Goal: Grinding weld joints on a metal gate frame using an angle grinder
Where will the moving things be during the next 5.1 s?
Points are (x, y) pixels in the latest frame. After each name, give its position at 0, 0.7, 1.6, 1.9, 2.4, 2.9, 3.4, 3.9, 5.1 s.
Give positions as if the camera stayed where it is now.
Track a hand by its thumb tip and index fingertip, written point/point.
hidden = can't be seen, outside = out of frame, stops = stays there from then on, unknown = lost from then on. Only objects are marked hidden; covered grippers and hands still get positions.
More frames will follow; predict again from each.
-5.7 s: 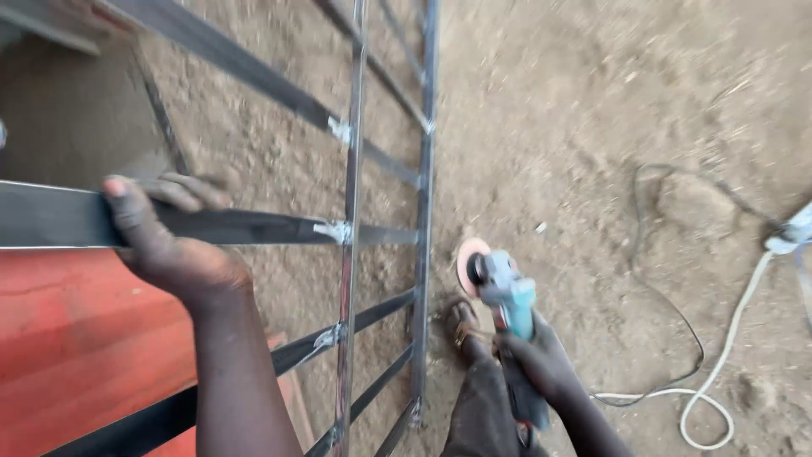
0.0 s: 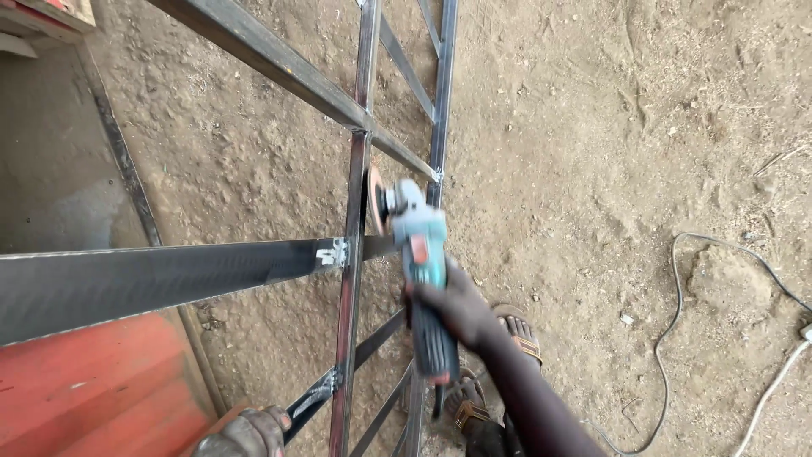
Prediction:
teal angle grinder: (422, 273) outside outside outside (419, 350) (467, 243) (452, 220) (345, 166) outside
welded metal gate frame: (357, 203) (339, 332) (344, 436) (357, 354) (381, 145) (403, 122) (406, 119) (395, 107) (394, 35)
left hand: (246, 450)/outside outside outside outside outside outside/(580, 434) unknown
right hand: (401, 294)/(408, 282) outside outside outside (397, 359)/(401, 351) (437, 258)/(443, 257) (429, 280)/(448, 228) (273, 258)/(359, 161) unknown

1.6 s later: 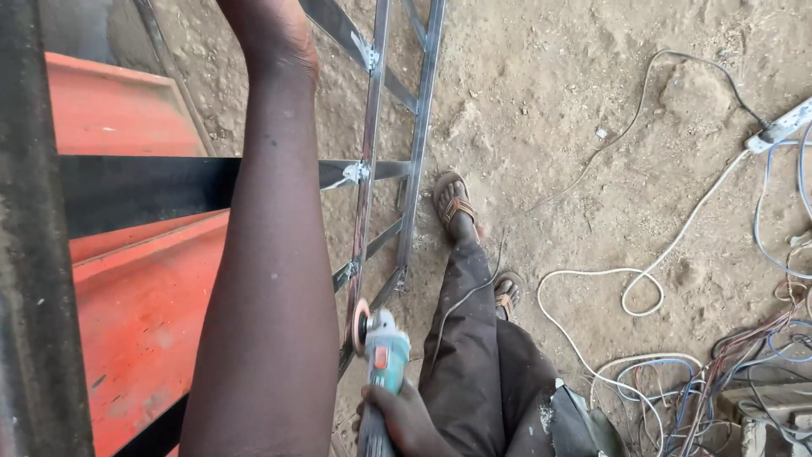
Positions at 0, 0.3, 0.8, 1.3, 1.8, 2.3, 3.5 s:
teal angle grinder: (383, 371) (419, 160) (446, 15) outside outside outside outside
welded metal gate frame: (368, 152) (383, 65) outside outside outside outside outside
left hand: outside/(276, 44) outside outside/(322, 14) outside unknown
right hand: (367, 385)/(374, 383) (399, 163)/(408, 169) (428, 14)/(429, 24) outside outside outside outside

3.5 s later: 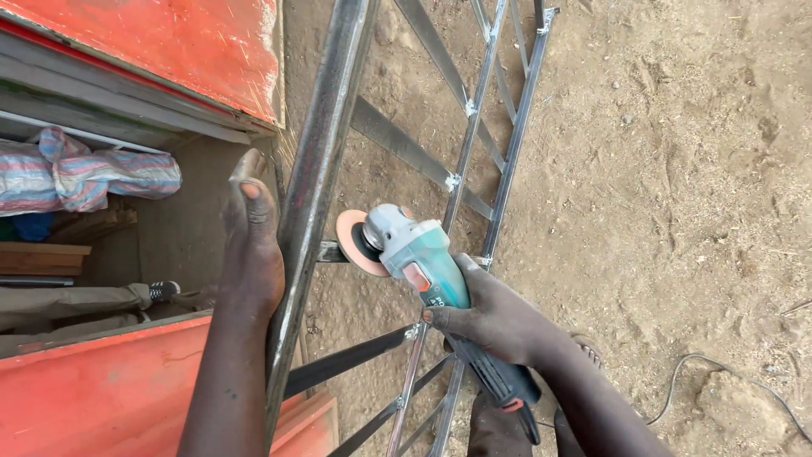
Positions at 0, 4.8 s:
teal angle grinder: (438, 289) (525, 99)
welded metal gate frame: (448, 218) (477, 97)
left hand: (257, 183)/(256, 149) (474, 66)/(432, 60)
right hand: (423, 314)/(433, 266) (509, 121)/(512, 125)

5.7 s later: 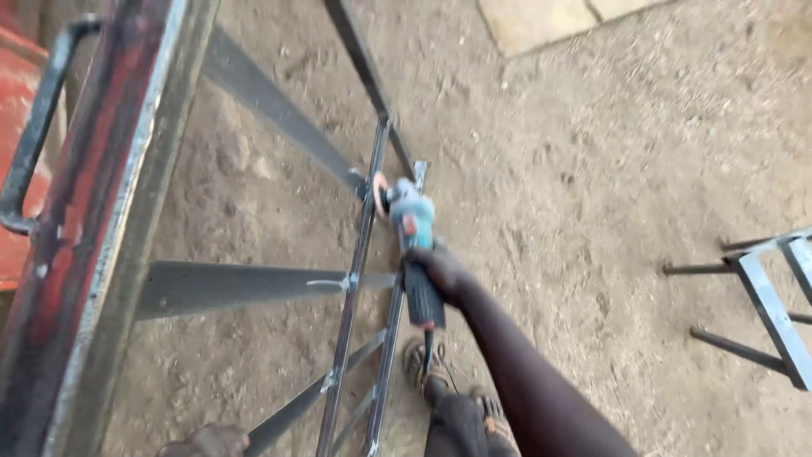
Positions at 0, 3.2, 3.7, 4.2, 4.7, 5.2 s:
teal angle grinder: (416, 244) (411, 279) (370, 248) (388, 270) (352, 393) (333, 413)
welded metal gate frame: hidden hidden (400, 169) (357, 311) (369, 270) (367, 287)
right hand: (403, 262)/(405, 256) (399, 297)/(400, 285) (336, 284)/(360, 254) (368, 290)/(378, 277) (320, 421)/(343, 407) (299, 445)/(312, 411)

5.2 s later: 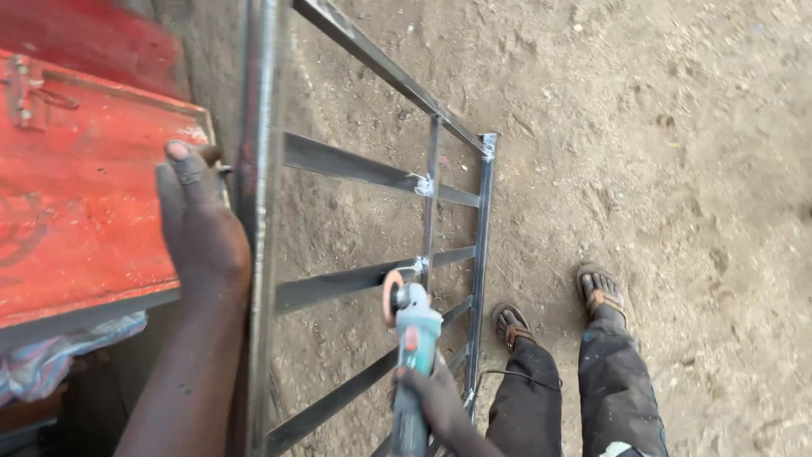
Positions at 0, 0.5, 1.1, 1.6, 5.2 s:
teal angle grinder: (415, 353) (401, 337) (513, 333) (457, 289) outside
welded metal gate frame: (428, 260) (423, 264) (421, 260) (388, 257) hidden
left hand: (172, 151)/(216, 158) (211, 153)/(211, 162) (430, 292)/(416, 302) (386, 279)/(390, 293) unknown
right hand: (392, 373)/(402, 351) (385, 357)/(395, 338) (504, 346)/(508, 334) (447, 297)/(454, 293) outside

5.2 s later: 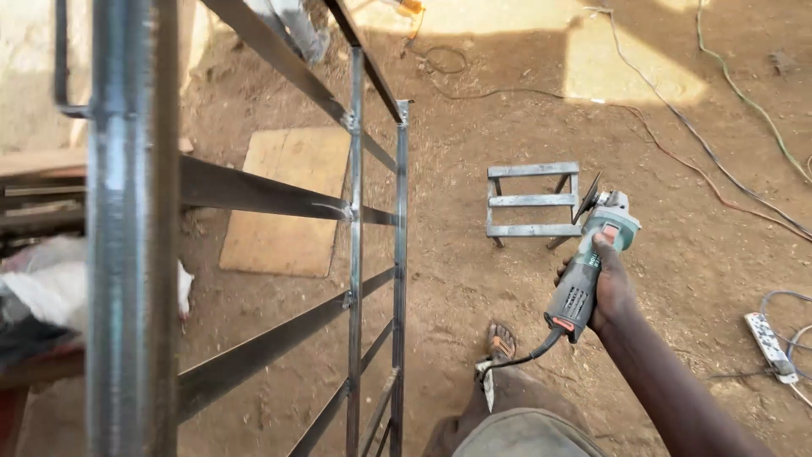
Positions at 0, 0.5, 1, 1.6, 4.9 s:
teal angle grinder: (594, 258) (644, 282) (612, 407) (513, 287) (654, 236)
welded metal gate frame: hidden hidden (418, 180) (352, 165) (553, 126)
right hand: (594, 239)/(579, 254) (651, 264)/(632, 273) (631, 396)/(609, 389) (528, 278)/(505, 277) (638, 232)/(657, 236)

